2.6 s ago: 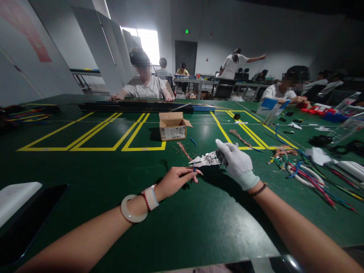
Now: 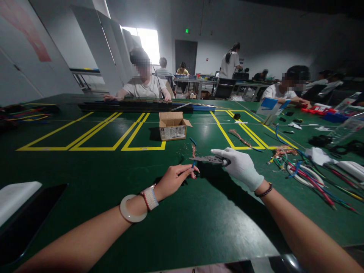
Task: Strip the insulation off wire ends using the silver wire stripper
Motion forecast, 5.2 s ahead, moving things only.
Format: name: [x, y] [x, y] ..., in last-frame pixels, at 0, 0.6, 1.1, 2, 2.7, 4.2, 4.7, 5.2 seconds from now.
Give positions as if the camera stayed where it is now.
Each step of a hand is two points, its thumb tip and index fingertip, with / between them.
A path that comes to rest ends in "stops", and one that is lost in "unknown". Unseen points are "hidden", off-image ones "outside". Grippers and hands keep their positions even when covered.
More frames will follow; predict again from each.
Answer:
silver wire stripper: [214, 160] [213, 157] [214, 159] [213, 163] [211, 165] [210, 164] [209, 167] [208, 168]
blue wire with frayed copper strands: [194, 160] [194, 162] [200, 171] [204, 174] [204, 182] [202, 181] [199, 182] [189, 187]
left hand: [194, 169]/[199, 174] [191, 167]/[192, 164] [190, 168]/[193, 167] [192, 173]/[198, 171] [193, 174]/[200, 171] [193, 175]/[201, 173] [194, 177]/[201, 172] [192, 180]/[200, 176]
right hand: [226, 161]/[213, 152] [229, 156]/[219, 144] [231, 155]/[220, 141] [229, 156]/[216, 144] [221, 160]/[210, 146] [223, 160]/[211, 148] [220, 160]/[210, 153] [220, 160]/[208, 147]

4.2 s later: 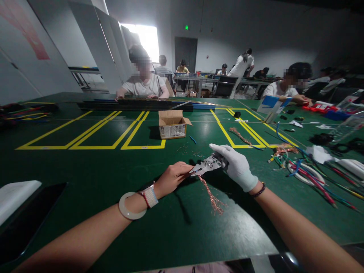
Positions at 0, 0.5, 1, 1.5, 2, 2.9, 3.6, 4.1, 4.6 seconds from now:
silver wire stripper: [210, 163] [209, 165] [208, 166] [206, 167] [206, 168] [223, 153] [221, 153] [233, 143] [231, 139]
blue wire with frayed copper strands: [202, 180] [200, 180] [189, 185] [185, 187] [189, 187] [197, 178] [199, 163] [197, 157] [195, 155]
left hand: [193, 174]/[201, 171] [194, 176]/[201, 171] [192, 179]/[200, 174] [195, 182]/[202, 180] [195, 183]/[200, 180] [195, 173]/[200, 173] [195, 170]/[195, 172] [189, 165]/[190, 167] [190, 164]/[191, 168]
right hand: [223, 158]/[211, 146] [220, 159]/[210, 151] [221, 159]/[208, 146] [216, 161]/[207, 147] [217, 162]/[206, 151] [228, 157]/[219, 139] [237, 148]/[230, 135] [240, 148]/[236, 131] [231, 146]/[234, 133]

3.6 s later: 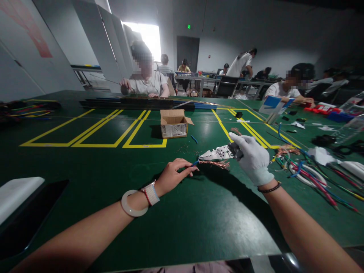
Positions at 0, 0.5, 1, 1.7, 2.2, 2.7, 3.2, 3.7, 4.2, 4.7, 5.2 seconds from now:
silver wire stripper: [222, 153] [235, 143] [233, 139] [215, 152] [216, 153] [218, 152] [223, 149] [222, 150] [221, 151] [220, 151] [215, 155]
blue wire with frayed copper strands: [201, 162] [198, 156] [196, 155] [191, 153] [192, 154] [194, 153] [193, 152] [195, 154] [194, 154] [192, 154] [191, 152]
left hand: [196, 169]/[196, 171] [190, 164]/[191, 167] [192, 163]/[193, 167] [193, 162]/[192, 165] [193, 164]/[192, 166] [192, 161]/[192, 164] [189, 158]/[190, 165] [191, 160]/[192, 167] [191, 160]/[191, 167] [192, 160]/[190, 167] [191, 161]/[190, 164]
right hand: [238, 148]/[232, 135] [242, 148]/[238, 131] [233, 146]/[236, 133] [231, 155]/[225, 139] [230, 155]/[223, 143] [232, 154]/[225, 143] [240, 150]/[235, 130] [237, 150]/[232, 131] [237, 149]/[231, 131] [235, 148]/[229, 135] [228, 156]/[223, 146]

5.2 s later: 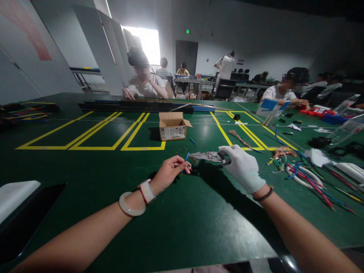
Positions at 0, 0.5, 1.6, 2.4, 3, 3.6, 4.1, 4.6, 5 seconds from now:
silver wire stripper: [213, 157] [222, 151] [213, 160] [214, 160] [215, 161] stops
blue wire with frayed copper strands: [189, 155] [196, 160] [194, 166] [195, 167] [197, 169] [198, 171] stops
left hand: [189, 163]/[188, 166] [192, 168]/[193, 170] [192, 171]/[193, 172] [193, 171]/[196, 178] [194, 173]/[197, 179] [195, 172]/[197, 181] [195, 172]/[196, 180] [195, 174]/[197, 182] [196, 174]/[197, 183]
right hand: [226, 159]/[221, 149] [236, 154]/[229, 137] [230, 159]/[218, 146] [229, 156]/[219, 144] [232, 160]/[219, 145] [232, 159]/[219, 145] [231, 159]/[218, 145] [231, 158]/[218, 145] [229, 156]/[218, 146]

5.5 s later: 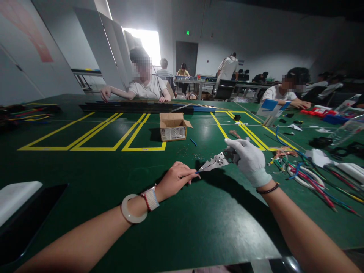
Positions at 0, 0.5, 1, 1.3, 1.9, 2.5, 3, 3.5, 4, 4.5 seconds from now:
silver wire stripper: [220, 160] [220, 158] [212, 160] [215, 158] [211, 158] [209, 159] [204, 163] stops
blue wire with frayed copper strands: [200, 170] [202, 167] [190, 161] [191, 158] [189, 158] [190, 160] [182, 167] [180, 172] stops
left hand: [198, 176]/[198, 182] [198, 173]/[205, 176] [201, 177]/[200, 178] [198, 171]/[199, 173] [199, 173]/[201, 176] [198, 173]/[203, 174] [197, 172]/[198, 174] [197, 173]/[198, 172] [197, 173]/[198, 172] [198, 173]/[200, 178]
right hand: [236, 151]/[226, 141] [233, 152]/[225, 141] [228, 157]/[218, 141] [227, 161]/[219, 141] [226, 162]/[217, 145] [225, 159]/[218, 148] [216, 166]/[208, 151] [216, 166]/[208, 149] [218, 163]/[210, 148] [217, 162]/[211, 151]

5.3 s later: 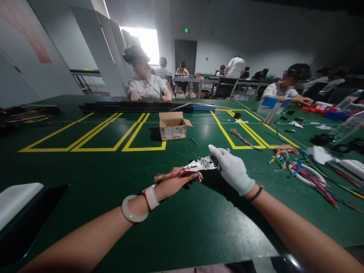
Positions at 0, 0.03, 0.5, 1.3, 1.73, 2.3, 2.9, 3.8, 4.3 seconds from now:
silver wire stripper: [206, 164] [206, 164] [206, 164] [207, 164] [208, 164] [211, 160] [217, 161] [242, 141] [222, 144]
blue wire with frayed copper strands: [181, 173] [181, 173] [181, 174] [181, 174] [184, 173] [188, 163] [201, 171] [201, 168] [201, 163]
left hand: [200, 175]/[203, 181] [200, 175]/[202, 181] [199, 174]/[201, 180] [201, 177]/[203, 184] [201, 180]/[206, 185] [201, 177]/[207, 175] [199, 175]/[203, 181] [198, 172]/[200, 180] [198, 169]/[201, 175]
right hand: [220, 159]/[211, 147] [220, 159]/[211, 147] [219, 159]/[212, 151] [219, 158]/[211, 149] [221, 156]/[212, 145] [225, 155]/[216, 144] [231, 153]/[220, 140] [249, 144]/[242, 131] [237, 142]/[229, 132]

